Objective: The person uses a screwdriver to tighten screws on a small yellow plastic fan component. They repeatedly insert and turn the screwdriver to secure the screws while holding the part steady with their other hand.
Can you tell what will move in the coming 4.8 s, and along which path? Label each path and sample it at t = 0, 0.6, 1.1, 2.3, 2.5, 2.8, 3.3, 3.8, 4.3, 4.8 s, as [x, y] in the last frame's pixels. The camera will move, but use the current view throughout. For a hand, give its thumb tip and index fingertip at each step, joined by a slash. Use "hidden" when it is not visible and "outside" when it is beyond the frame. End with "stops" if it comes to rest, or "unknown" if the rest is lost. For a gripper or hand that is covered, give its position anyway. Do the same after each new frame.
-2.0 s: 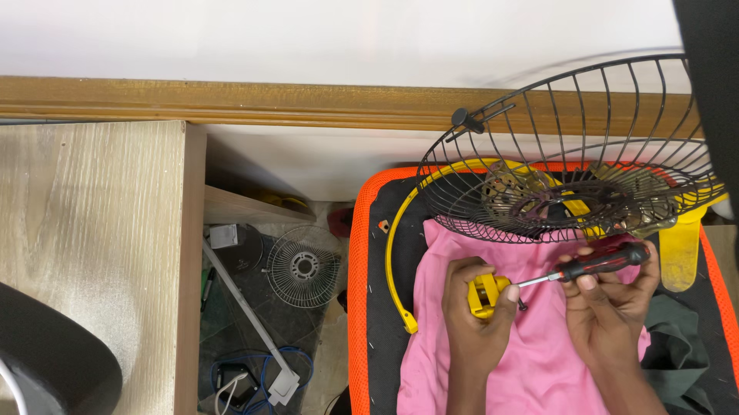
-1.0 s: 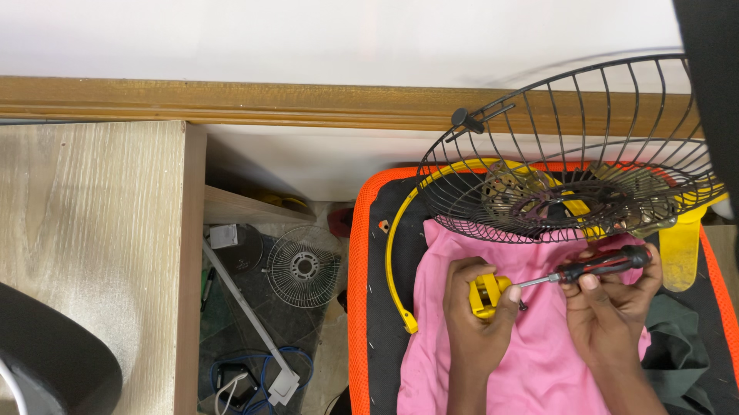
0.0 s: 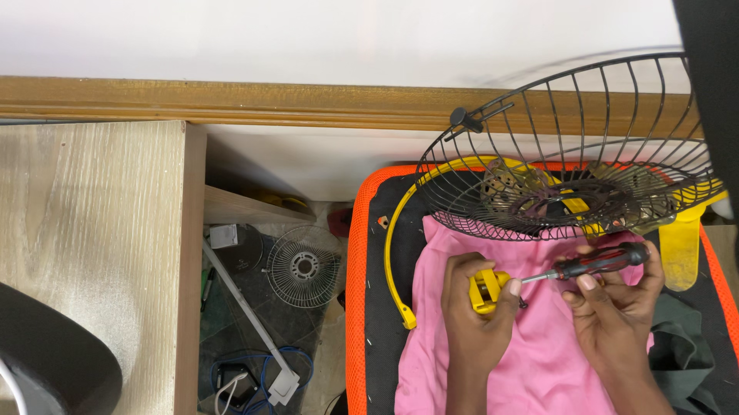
yellow plastic fan component: [487, 290] [494, 294] [466, 296] [464, 296] [468, 295] [485, 290] [492, 287] [498, 287] [499, 287] [512, 293]
red and black screwdriver: [581, 266] [588, 275] [611, 275] [572, 294] [593, 294] [599, 281] [608, 283] [593, 276] stops
left hand: [517, 283]/[495, 267] [526, 286]/[502, 270] [487, 287]/[471, 275] [479, 294]/[466, 267] [484, 284]/[477, 269] [514, 285]/[496, 269] [522, 287]/[489, 265] [527, 285]/[491, 262] [527, 285]/[489, 261] [553, 302]/[505, 267]
right hand: [589, 286]/[642, 249] [591, 279]/[645, 257] [630, 274]/[651, 260] [608, 285]/[638, 253] [639, 285]/[653, 266] [644, 287]/[666, 269] [651, 293]/[681, 276] [609, 278]/[656, 260] [602, 281]/[640, 263] [597, 279]/[635, 259]

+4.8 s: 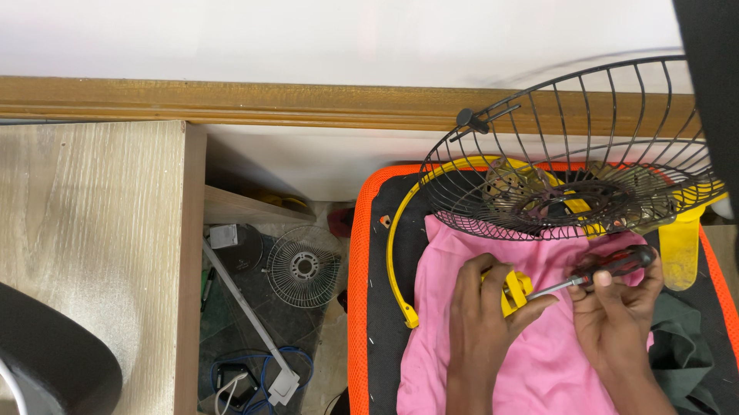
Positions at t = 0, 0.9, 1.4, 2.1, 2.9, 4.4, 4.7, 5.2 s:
yellow plastic fan component: [514, 292] [511, 290] [498, 289] [486, 285] [485, 282] [492, 284] [499, 285] [502, 290]
red and black screwdriver: [591, 273] [586, 273] [578, 274] [574, 272] [572, 272] [578, 270] [575, 271] [584, 276]
left hand: [554, 301]/[506, 266] [555, 307]/[501, 264] [548, 306]/[494, 267] [504, 277]/[484, 262] [505, 277]/[480, 261] [518, 281]/[487, 262] [528, 285]/[493, 263] [527, 292]/[497, 269]
right hand: [598, 278]/[637, 258] [596, 275]/[634, 256] [589, 278]/[629, 252] [586, 282]/[632, 252] [581, 293]/[627, 257] [587, 284]/[626, 256] [590, 288]/[620, 258] [602, 280]/[624, 268]

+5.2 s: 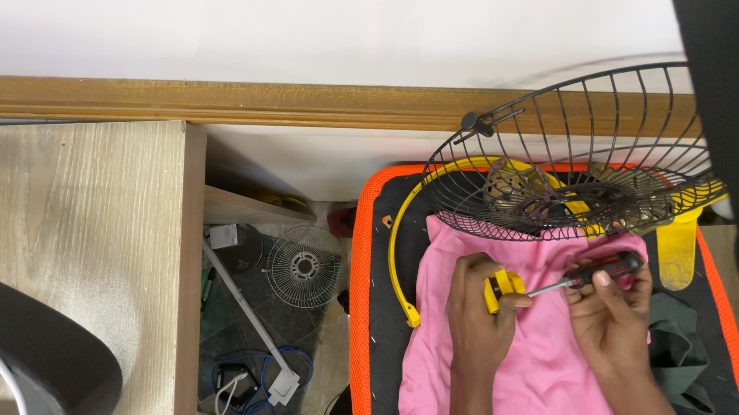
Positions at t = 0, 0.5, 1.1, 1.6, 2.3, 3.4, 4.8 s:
yellow plastic fan component: [502, 289] [493, 287] [483, 296] [502, 289] [521, 296] [500, 290] [506, 292]
red and black screwdriver: [583, 276] [606, 268] [606, 269] [610, 275] [600, 266] [577, 261] [582, 266]
left hand: [527, 292]/[496, 269] [529, 287]/[494, 261] [507, 289]/[498, 273] [536, 287]/[505, 271] [551, 295]/[517, 274] [530, 286]/[500, 267] [539, 290]/[505, 270]
right hand: [601, 280]/[623, 268] [631, 268]/[646, 262] [643, 279]/[672, 267] [635, 286]/[694, 271] [606, 270]/[670, 252] [585, 274]/[638, 248] [591, 280]/[643, 258]

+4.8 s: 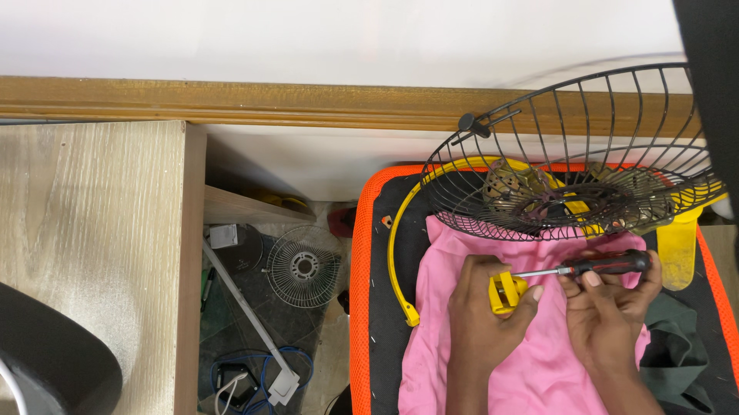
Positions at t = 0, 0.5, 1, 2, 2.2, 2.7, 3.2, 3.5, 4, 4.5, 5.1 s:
yellow plastic fan component: [506, 292] [505, 292] [467, 295] [476, 282] [476, 282] [485, 282] [490, 285] [493, 285] [487, 286] [494, 287] [477, 290]
red and black screwdriver: [582, 266] [581, 265] [585, 280] [595, 282] [589, 273] [581, 267] [584, 265] [583, 264] [579, 267] [583, 266] [587, 274]
left hand: [538, 290]/[505, 270] [538, 290]/[506, 270] [486, 293]/[475, 271] [509, 279]/[488, 264] [511, 278]/[487, 262] [521, 278]/[492, 264] [527, 283]/[498, 265] [530, 285]/[501, 265] [524, 284]/[495, 265] [527, 288]/[500, 265] [478, 288]/[481, 263]
right hand: [591, 280]/[643, 258] [590, 279]/[643, 254] [604, 286]/[643, 267] [593, 294]/[674, 276] [588, 289]/[660, 263] [576, 276]/[634, 248] [582, 273]/[642, 248] [580, 273]/[638, 249] [580, 271]/[632, 249] [582, 284]/[648, 248] [613, 272]/[641, 260]

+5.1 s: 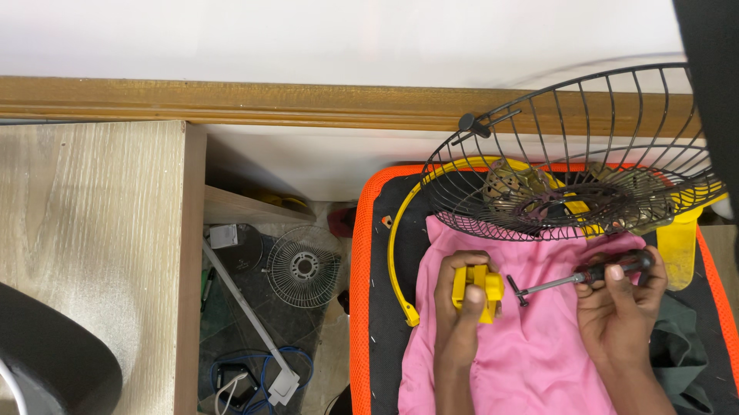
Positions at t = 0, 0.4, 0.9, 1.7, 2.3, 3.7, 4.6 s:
yellow plastic fan component: [477, 290] [463, 271] [451, 272] [492, 272] [489, 269] [464, 291] [496, 282]
red and black screwdriver: [587, 274] [585, 277] [578, 297] [494, 333] stops
long black screw: [516, 290] [516, 290] [516, 290] [523, 291] [528, 292] [530, 294] [543, 299]
left hand: [478, 289]/[481, 263] [426, 271]/[447, 237] [407, 270]/[446, 246] [530, 278]/[475, 245] [518, 279]/[477, 251] [417, 268]/[479, 274] [491, 281]/[483, 248]
right hand: [613, 272]/[641, 260] [610, 271]/[635, 259] [594, 279]/[630, 252] [534, 309]/[554, 266] [529, 300]/[534, 272] [537, 304]/[546, 293] [547, 308]/[556, 294]

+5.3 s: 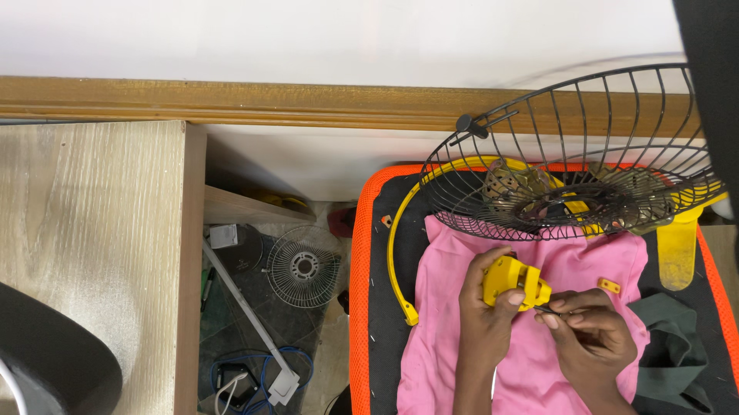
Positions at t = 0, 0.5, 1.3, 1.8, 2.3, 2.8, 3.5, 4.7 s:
yellow plastic fan component: [515, 284] [514, 279] [513, 283] [470, 274] [459, 271] [469, 272] stops
red and black screwdriver: [493, 375] hidden hidden [501, 323] [586, 322] [629, 266] [621, 265] [608, 262]
long black screw: [546, 309] [553, 307] [551, 296] [522, 286] [493, 275] [504, 278] [502, 273] [509, 276]
left hand: [526, 289]/[509, 253] [546, 294]/[499, 250] [548, 295]/[504, 251] [500, 279]/[459, 245] [481, 267]/[450, 241] [493, 269]/[462, 243] [490, 266]/[457, 242] [499, 272]/[462, 244]
right hand: [548, 315]/[571, 316] [552, 315]/[577, 321] [575, 310]/[586, 287] [500, 314]/[518, 255] [612, 306]/[622, 248] [666, 276]/[711, 263] [649, 271]/[678, 258] [638, 266]/[673, 250]

